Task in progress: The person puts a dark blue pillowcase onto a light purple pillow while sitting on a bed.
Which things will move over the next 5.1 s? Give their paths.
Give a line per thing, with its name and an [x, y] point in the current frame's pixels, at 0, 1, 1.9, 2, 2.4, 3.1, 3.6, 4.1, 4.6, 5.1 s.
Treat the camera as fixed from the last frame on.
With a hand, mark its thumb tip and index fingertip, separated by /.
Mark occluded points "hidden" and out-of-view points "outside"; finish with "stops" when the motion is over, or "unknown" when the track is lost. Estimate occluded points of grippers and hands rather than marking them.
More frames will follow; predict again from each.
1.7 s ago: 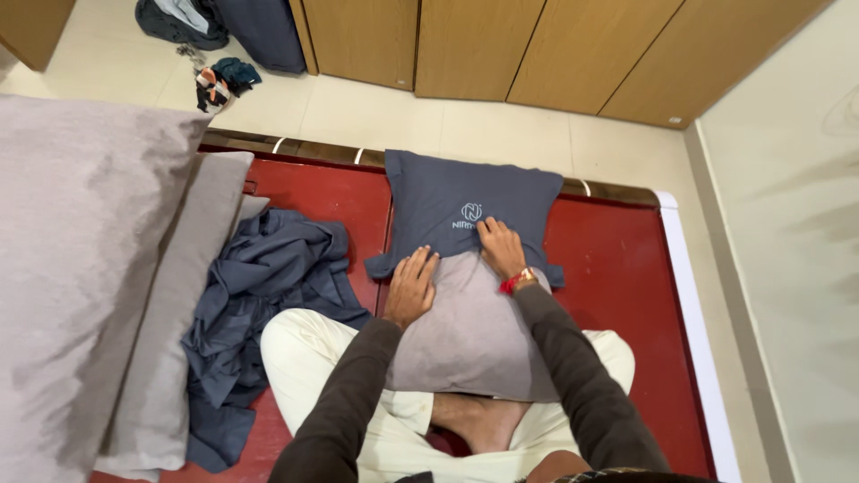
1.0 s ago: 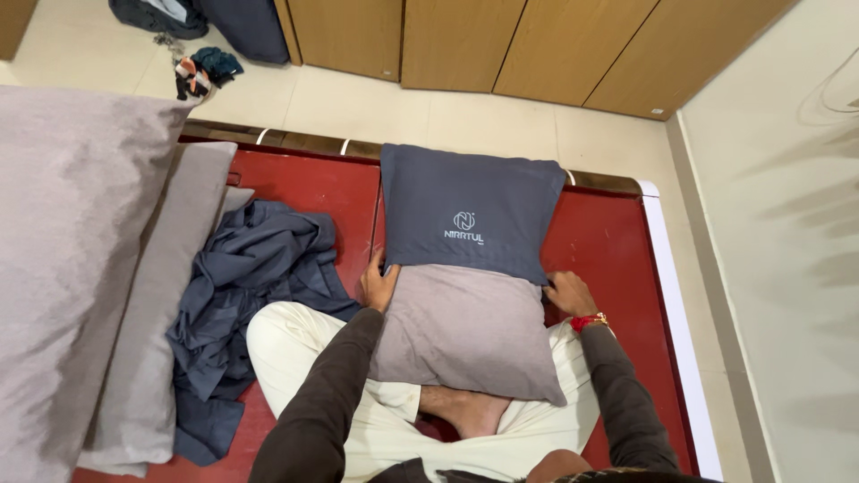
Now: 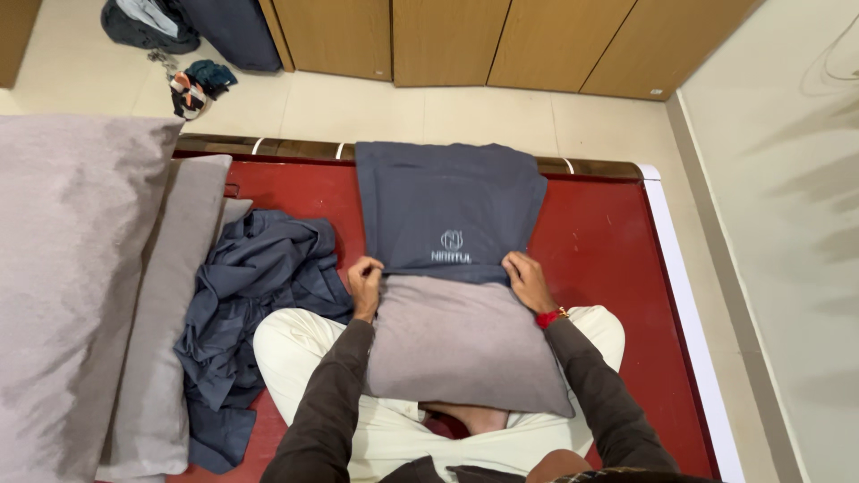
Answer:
dark blue pillowcase with logo: [450, 212] [458, 185] [453, 186] [452, 192] [461, 202] [453, 213] [452, 217] [449, 214] [463, 211] [459, 179]
light purple pillow: [456, 311] [454, 269] [457, 274] [453, 279] [457, 289] [453, 295] [454, 298] [453, 298] [457, 310] [456, 283]
left hand: [380, 264]/[381, 263] [445, 281]/[448, 252] [408, 253]/[397, 210] [408, 255]/[403, 224] [406, 260]/[412, 224] [392, 278]/[376, 266] [390, 276]/[383, 259] [405, 233]/[403, 219] [406, 244]/[405, 245] [433, 211]/[454, 193]
right hand: [504, 265]/[506, 264] [555, 261]/[553, 246] [484, 257]/[483, 236] [485, 270]/[479, 252] [505, 279]/[506, 264] [503, 276]/[517, 262] [500, 274]/[506, 258] [491, 238]/[498, 219] [493, 247]/[502, 254] [500, 246]/[504, 217]

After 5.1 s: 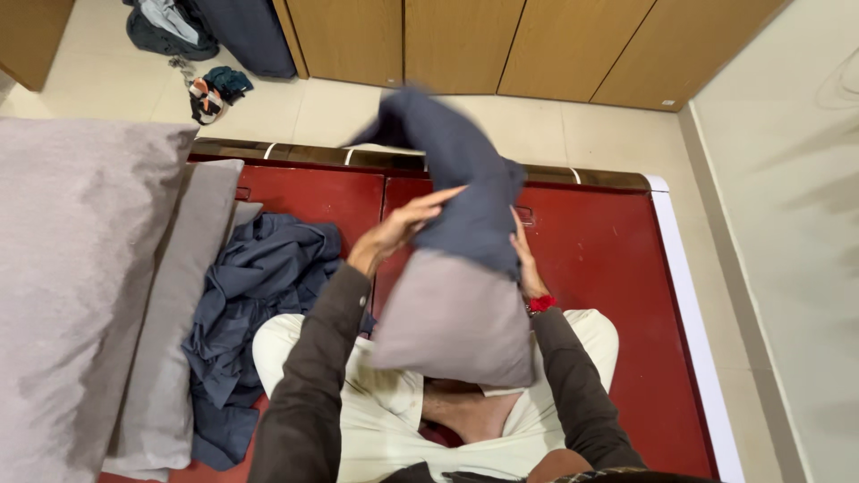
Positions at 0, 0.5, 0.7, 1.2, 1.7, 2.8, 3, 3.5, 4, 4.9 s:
dark blue pillowcase with logo: [460, 181] [406, 203] [413, 208] [440, 212] [464, 206] [445, 195] [457, 205] [449, 214] [447, 212] [439, 222]
light purple pillow: [456, 284] [472, 289] [474, 299] [474, 312] [480, 302] [449, 297] [448, 315] [447, 314] [447, 306] [464, 313]
left hand: [433, 213]/[455, 195] [438, 243]/[438, 235] [453, 256]/[458, 254] [400, 250]/[394, 248] [410, 241]/[407, 240] [402, 207]/[392, 218] [411, 258]/[401, 258] [389, 259]/[383, 253] [392, 241]/[385, 241] [439, 261]/[445, 261]
right hand: [501, 248]/[506, 220] [588, 240]/[581, 221] [506, 232]/[497, 211] [481, 239]/[488, 246] [522, 232]/[521, 223] [488, 240]/[493, 237] [481, 272]/[489, 266] [487, 243]/[490, 248] [472, 277]/[481, 241] [495, 254]/[497, 232]

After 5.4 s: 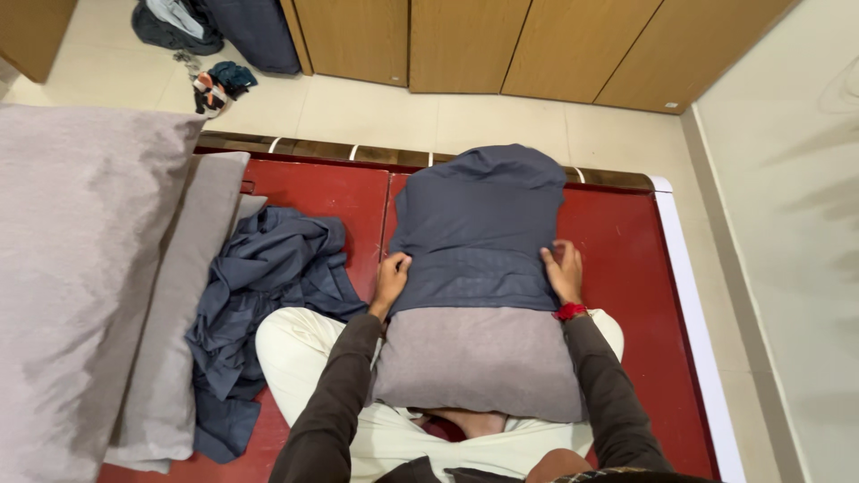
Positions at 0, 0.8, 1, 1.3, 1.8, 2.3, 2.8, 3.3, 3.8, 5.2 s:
dark blue pillowcase with logo: [478, 231] [462, 232] [456, 231] [472, 233] [466, 266] [473, 198] [452, 220] [455, 230] [490, 129] [469, 222]
light purple pillow: [476, 326] [471, 326] [467, 324] [476, 330] [461, 372] [467, 311] [458, 317] [456, 330] [525, 267] [484, 321]
left hand: [414, 250]/[410, 248] [403, 254]/[400, 249] [399, 251]/[398, 250] [401, 269]/[404, 263] [398, 291]/[400, 286] [407, 225]/[404, 214] [414, 248]/[413, 251] [398, 263]/[394, 264] [515, 234]/[534, 196] [418, 263]/[412, 251]
right hand: [538, 249]/[548, 248] [529, 261]/[536, 248] [521, 258]/[523, 253] [543, 270]/[545, 277] [546, 310]/[543, 300] [517, 245]/[531, 208] [488, 249]/[496, 254] [502, 292]/[508, 284] [518, 292]/[513, 280] [542, 256]/[539, 245]

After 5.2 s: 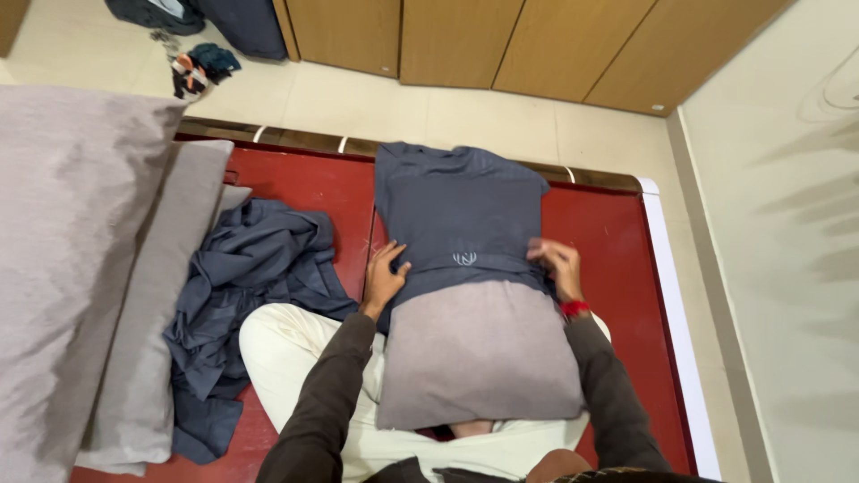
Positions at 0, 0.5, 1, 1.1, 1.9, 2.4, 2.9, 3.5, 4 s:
dark blue pillowcase with logo: [462, 217] [465, 245] [458, 236] [459, 234] [452, 220] [451, 227] [461, 172] [460, 220] [452, 223]
light purple pillow: [475, 318] [477, 347] [476, 338] [469, 331] [453, 324] [445, 324] [461, 301] [468, 315] [462, 315]
left hand: [409, 258]/[403, 247] [396, 266]/[395, 271] [411, 276]/[406, 270] [428, 253]/[431, 244] [443, 251]/[441, 252] [386, 246]/[385, 249] [398, 225]/[395, 232] [412, 265]/[407, 268] [398, 257]/[395, 252]
right hand: [535, 253]/[531, 242] [536, 258]/[537, 269] [528, 278]/[522, 266] [527, 272]/[518, 258] [493, 270]/[496, 256] [515, 271]/[518, 275] [532, 230]/[533, 228] [499, 273]/[510, 277] [511, 256]/[514, 241]

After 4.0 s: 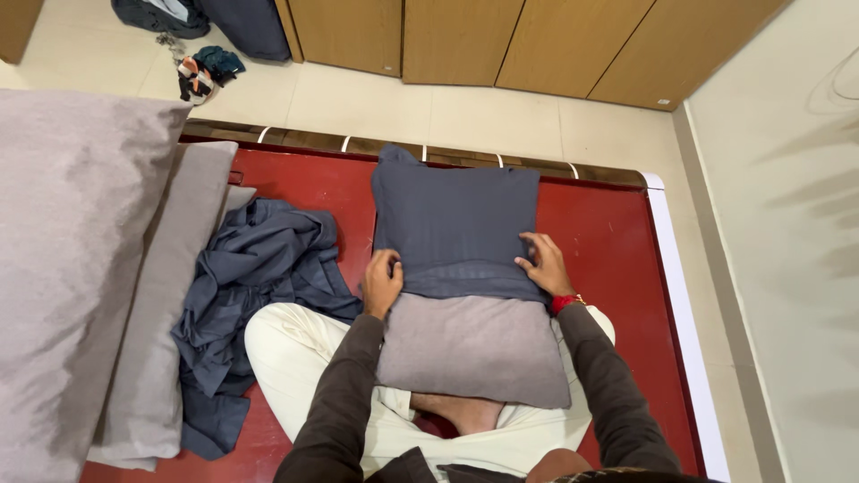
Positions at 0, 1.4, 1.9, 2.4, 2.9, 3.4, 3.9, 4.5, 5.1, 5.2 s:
dark blue pillowcase with logo: [456, 228] [464, 186] [411, 203] [445, 230] [449, 234] [451, 244] [454, 245] [456, 248] [451, 250] [458, 246]
light purple pillow: [467, 319] [455, 283] [446, 291] [454, 323] [462, 328] [464, 338] [463, 333] [468, 342] [466, 346] [466, 337]
left hand: [403, 262]/[400, 257] [434, 210]/[455, 194] [402, 247]/[401, 239] [395, 282]/[391, 281] [393, 273]/[388, 264] [384, 279]/[385, 279] [392, 276]/[387, 267] [390, 295]/[394, 289] [403, 276]/[396, 271] [407, 254]/[400, 252]
right hand: [516, 260]/[519, 245] [528, 257]/[520, 244] [538, 243]/[541, 221] [489, 270]/[491, 268] [519, 269]/[518, 260] [519, 273]/[519, 277] [518, 276]/[521, 266] [519, 280]/[526, 289] [511, 268]/[510, 273] [527, 244]/[525, 253]

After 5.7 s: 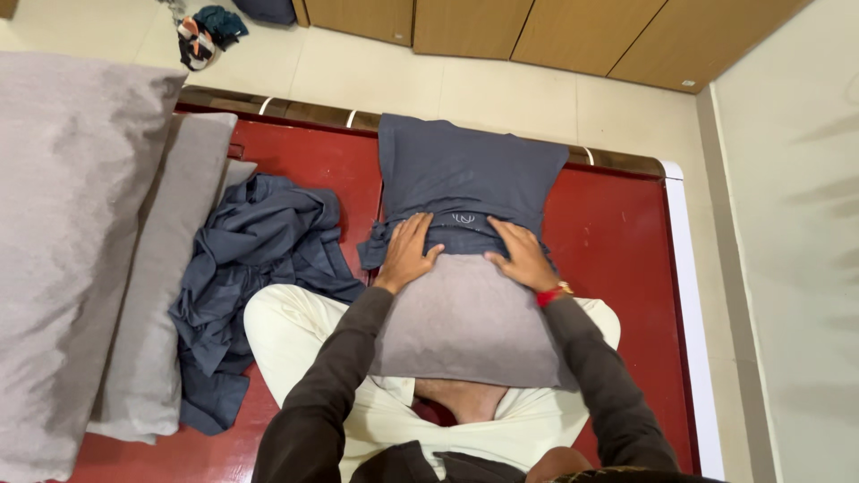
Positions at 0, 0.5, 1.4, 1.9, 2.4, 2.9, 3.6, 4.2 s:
dark blue pillowcase with logo: [464, 185] [456, 200] [474, 135] [444, 190] [455, 200] [439, 197] [442, 209] [450, 207]
light purple pillow: [466, 284] [463, 301] [467, 257] [441, 273] [442, 295] [448, 291] [446, 305] [444, 298]
left hand: [436, 246]/[427, 222] [433, 281]/[436, 241] [444, 230]/[467, 182] [416, 236]/[419, 223] [389, 254]/[391, 234] [402, 261]/[394, 245] [402, 256]/[386, 269] [389, 234]/[387, 235]
right hand: [488, 249]/[494, 225] [483, 267]/[476, 228] [511, 244]/[512, 229] [538, 259]/[547, 226] [462, 291]/[462, 272] [483, 237]/[485, 230] [485, 262]/[491, 269] [507, 255]/[510, 247]

